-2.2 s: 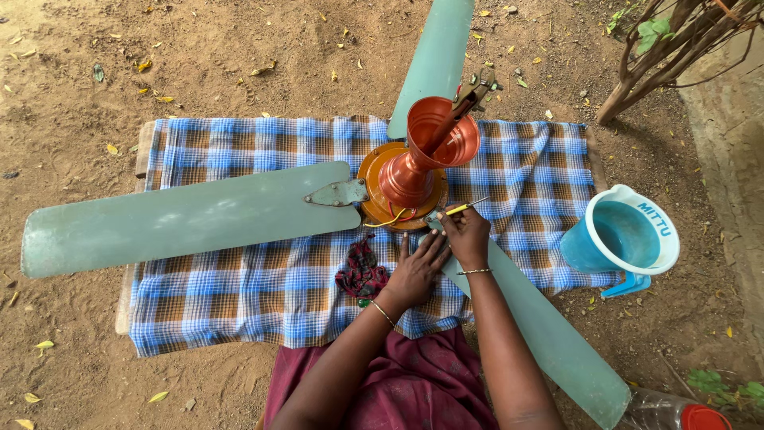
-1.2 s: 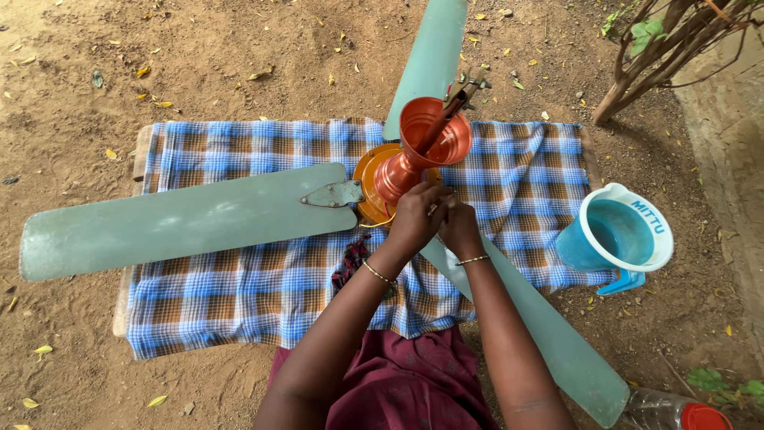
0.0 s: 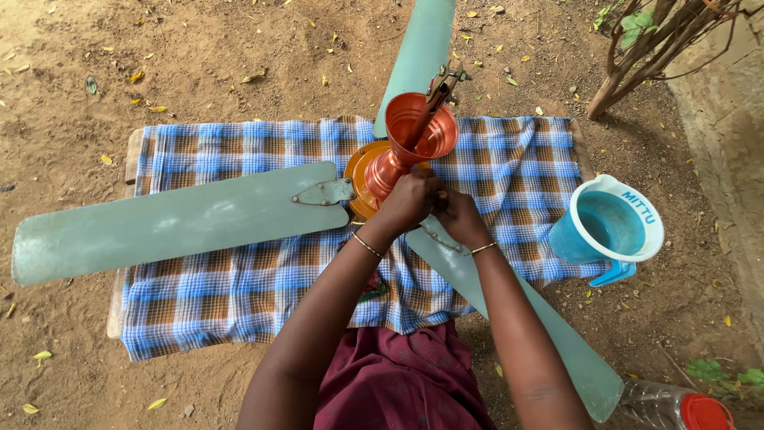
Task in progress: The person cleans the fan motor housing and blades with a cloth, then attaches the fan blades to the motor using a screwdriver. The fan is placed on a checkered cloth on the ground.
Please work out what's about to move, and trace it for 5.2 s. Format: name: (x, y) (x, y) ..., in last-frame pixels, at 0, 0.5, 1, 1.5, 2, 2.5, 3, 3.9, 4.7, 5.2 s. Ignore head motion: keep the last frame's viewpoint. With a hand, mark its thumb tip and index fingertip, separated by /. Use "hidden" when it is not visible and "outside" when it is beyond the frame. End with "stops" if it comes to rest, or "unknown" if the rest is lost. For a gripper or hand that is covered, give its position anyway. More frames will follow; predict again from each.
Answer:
yellow screwdriver shaft: hidden hidden hidden (437, 200) (436, 205) (480, 226) (453, 238) (432, 255) (420, 264) (423, 250)
green screwdriver handle: (375, 291) (375, 291) (375, 291) (375, 291) (375, 291) (381, 286) (377, 274) (372, 255) (390, 264) (410, 219)
left hand: (439, 196)/(437, 193) (441, 196)/(437, 190) (436, 199)/(436, 195) (424, 210)/(423, 195) (396, 206)/(396, 200) (374, 292)/(374, 281) (367, 280)/(367, 269) (375, 261)/(376, 247) (387, 268)/(389, 256) (411, 258)/(404, 221)
right hand: (432, 207)/(431, 201) (435, 200)/(432, 194) (433, 202)/(435, 194) (432, 202)/(430, 200) (428, 206)/(431, 202) (478, 224)/(471, 218) (460, 237)/(442, 224) (446, 262)/(434, 252) (435, 269)/(424, 262) (429, 254)/(419, 243)

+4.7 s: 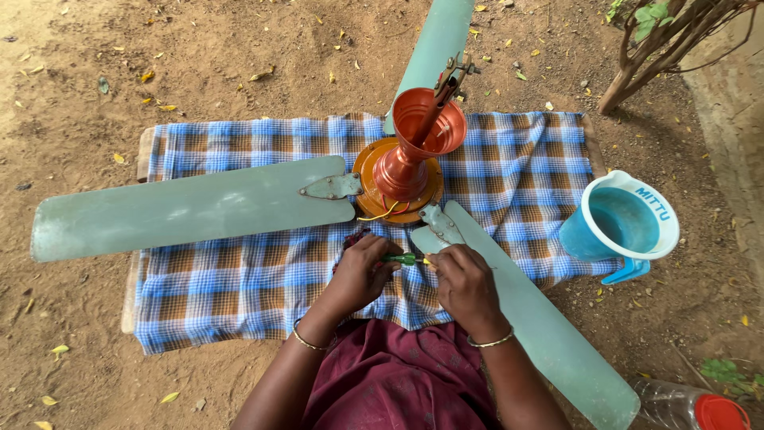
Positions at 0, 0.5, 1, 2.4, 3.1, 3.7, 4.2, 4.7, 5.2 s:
yellow screwdriver shaft: (430, 260) (432, 247) hidden (439, 193) stops
green screwdriver handle: (400, 259) (419, 214) (444, 140) (414, 169) stops
dark red cleaning rag: (353, 244) (353, 244) (363, 261) (346, 257) (463, 200) hidden hidden hidden (443, 208)
left hand: (396, 263)/(398, 252) (420, 253)/(413, 216) (376, 255)/(357, 233) (340, 252)/(340, 241) (401, 220)/(375, 186) (417, 212)/(373, 171) (417, 218)/(374, 176) (418, 220)/(377, 177) (413, 226)/(378, 180)
right hand: (445, 265)/(433, 258) (438, 250)/(428, 239) (450, 143)/(444, 132) (353, 274)/(347, 243) (446, 203)/(461, 188) (436, 170)/(435, 157) (425, 161)/(437, 132) (442, 190)/(442, 171) (450, 212)/(450, 200)

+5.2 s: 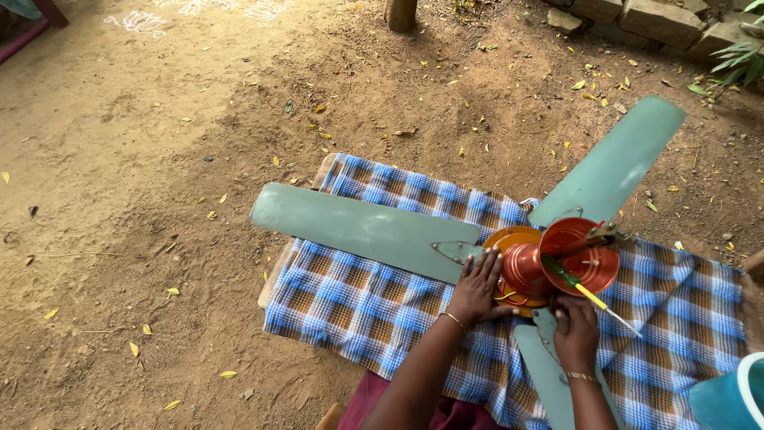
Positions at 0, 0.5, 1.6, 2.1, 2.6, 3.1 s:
dark red cleaning rag: (563, 307) (575, 323) (542, 369) (563, 340) hidden hidden
right hand: (563, 312)/(567, 300) (555, 337)/(565, 322) (530, 397)/(525, 378) (571, 335)/(573, 333) (551, 250)/(550, 239) (556, 299)/(559, 289)

